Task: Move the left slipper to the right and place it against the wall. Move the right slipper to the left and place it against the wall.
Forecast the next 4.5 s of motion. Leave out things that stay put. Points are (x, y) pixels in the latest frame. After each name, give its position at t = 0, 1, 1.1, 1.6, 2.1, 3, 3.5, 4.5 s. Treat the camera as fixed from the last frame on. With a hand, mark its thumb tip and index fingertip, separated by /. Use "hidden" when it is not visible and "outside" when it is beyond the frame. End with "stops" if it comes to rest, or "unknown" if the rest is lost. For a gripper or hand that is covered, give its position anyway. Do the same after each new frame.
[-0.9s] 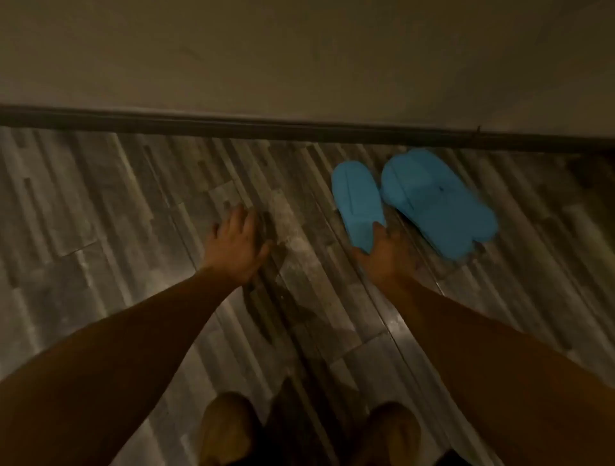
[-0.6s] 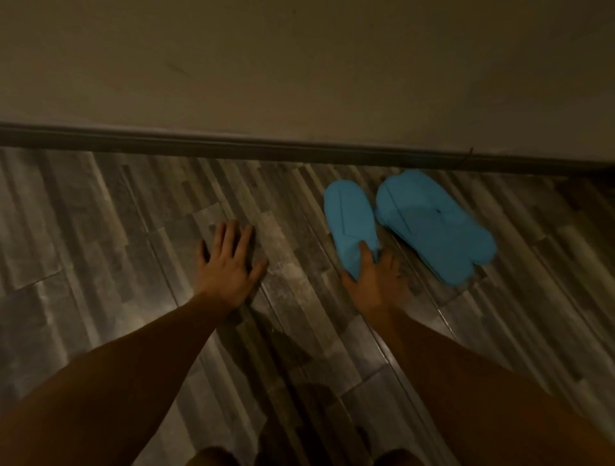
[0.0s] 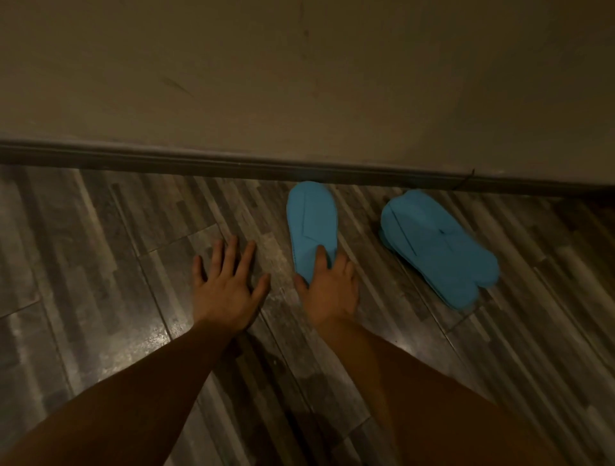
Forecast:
blue slipper: (313, 236) (312, 250) stops
blue slipper: (430, 251) (416, 240) (415, 240) (414, 239) (363, 230) (358, 240) (359, 247) (359, 247)
left hand: (267, 271)/(249, 239) (268, 272)/(248, 238) (285, 269)/(268, 234) (330, 268)/(319, 231) (329, 267)/(318, 232) (329, 266)/(317, 231) (332, 259)/(319, 222) (474, 193)/(445, 134)
right hand: (296, 273)/(324, 244) (418, 288)/(449, 255) (419, 286)/(447, 253) (423, 283)/(452, 246) (351, 263)/(381, 236) (345, 259)/(373, 236) (400, 263)/(428, 228) (512, 226)/(514, 177)

